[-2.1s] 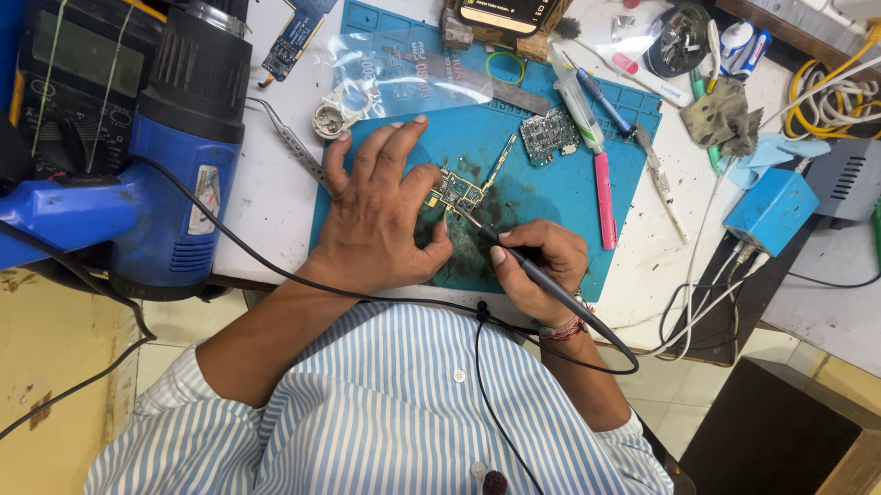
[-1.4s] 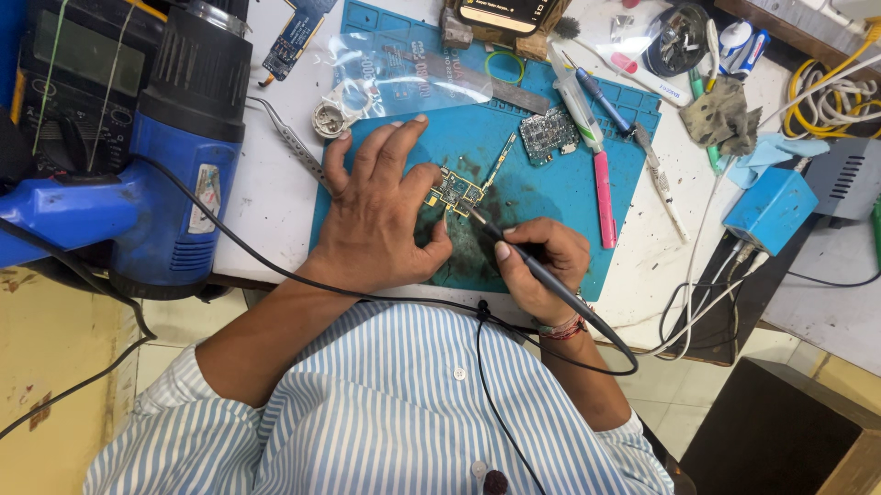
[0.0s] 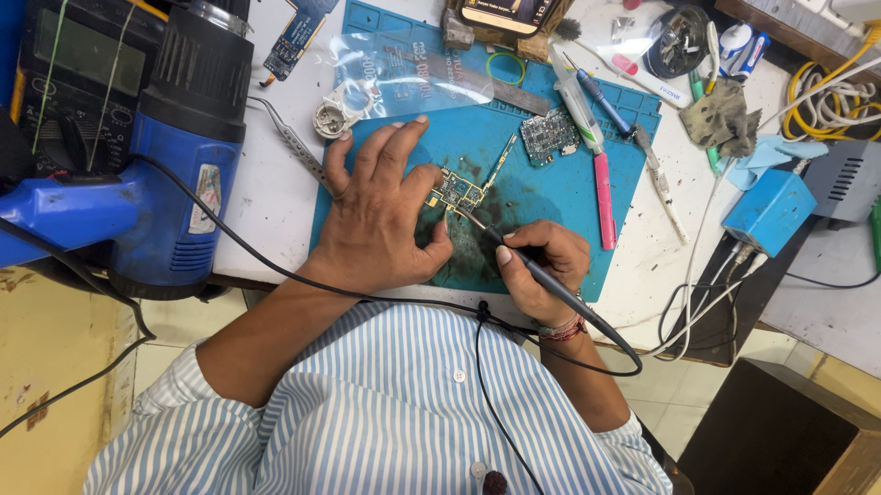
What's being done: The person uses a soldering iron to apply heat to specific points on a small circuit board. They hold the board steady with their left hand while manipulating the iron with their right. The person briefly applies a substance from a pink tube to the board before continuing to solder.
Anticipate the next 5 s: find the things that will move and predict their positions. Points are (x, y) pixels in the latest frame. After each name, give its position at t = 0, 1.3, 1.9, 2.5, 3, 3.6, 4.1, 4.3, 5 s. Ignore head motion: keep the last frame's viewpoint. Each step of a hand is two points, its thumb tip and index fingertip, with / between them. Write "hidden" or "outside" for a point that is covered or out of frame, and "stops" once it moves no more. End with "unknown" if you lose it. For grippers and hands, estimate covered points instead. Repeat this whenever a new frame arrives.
left hand: (439, 228)/(431, 185) (431, 229)/(460, 163) (445, 227)/(445, 162) stops
right hand: (506, 246)/(514, 242) (524, 241)/(533, 234) (494, 238)/(504, 227) stops

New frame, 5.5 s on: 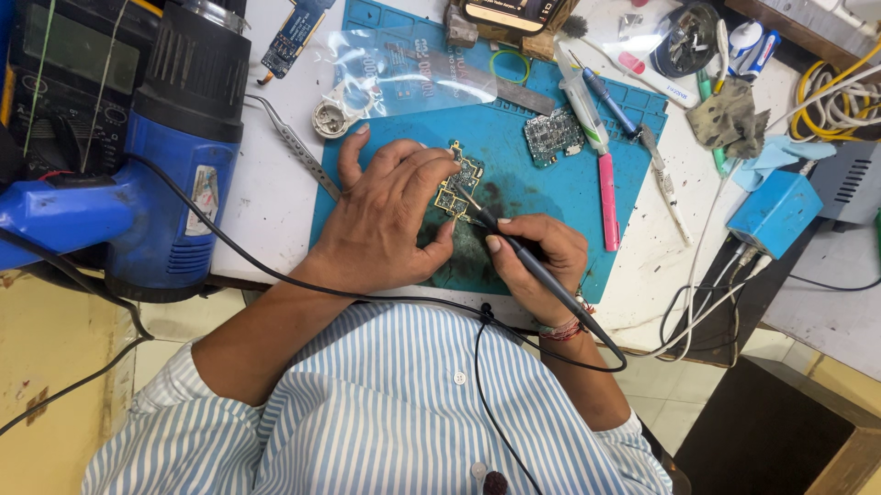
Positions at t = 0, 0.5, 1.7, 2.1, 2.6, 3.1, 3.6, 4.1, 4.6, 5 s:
black soldering iron: (538, 271) (538, 273) (540, 273) (540, 273) (540, 273) (547, 273) (544, 271) (554, 272) (556, 287) (544, 284)
right hand: (495, 237)/(504, 225) (494, 239)/(504, 228) (495, 240)/(505, 229) (496, 241)/(504, 228) (498, 238)/(507, 228) (504, 233)/(512, 226) (504, 236)/(512, 228) (520, 234)/(528, 226) (520, 251)/(529, 242) (507, 250)/(519, 241)

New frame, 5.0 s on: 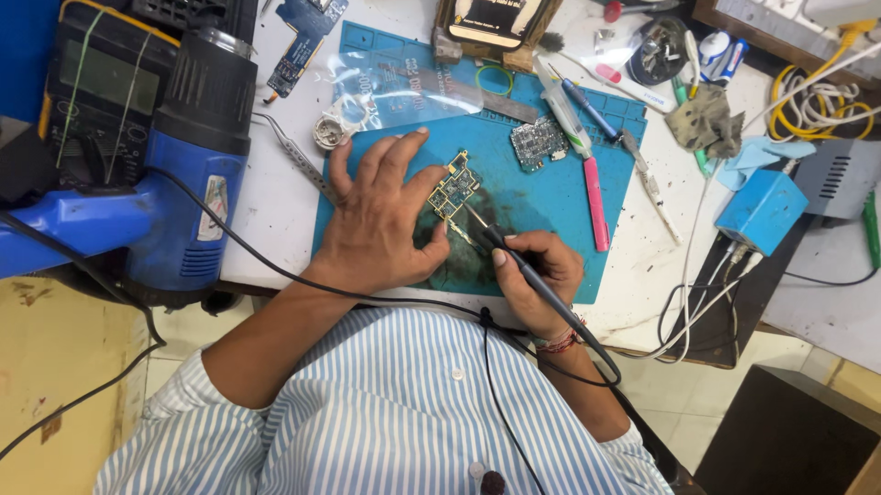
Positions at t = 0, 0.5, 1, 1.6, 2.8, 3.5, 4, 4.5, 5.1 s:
left hand: (443, 231)/(438, 173) (444, 235)/(432, 184) (443, 235)/(433, 190) stops

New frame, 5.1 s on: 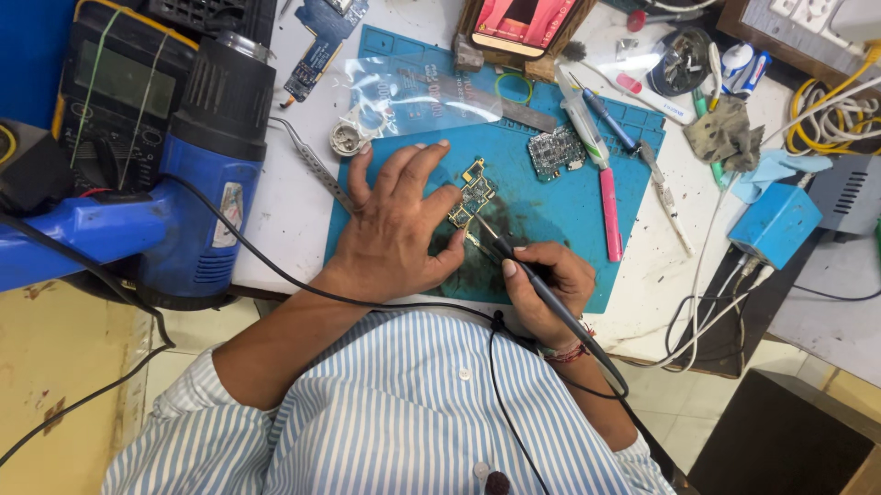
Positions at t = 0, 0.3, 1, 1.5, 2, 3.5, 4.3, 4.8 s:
small green circuit board with gold edges: (471, 198) (473, 199) (472, 199) (472, 199) (473, 200) (463, 213) stops

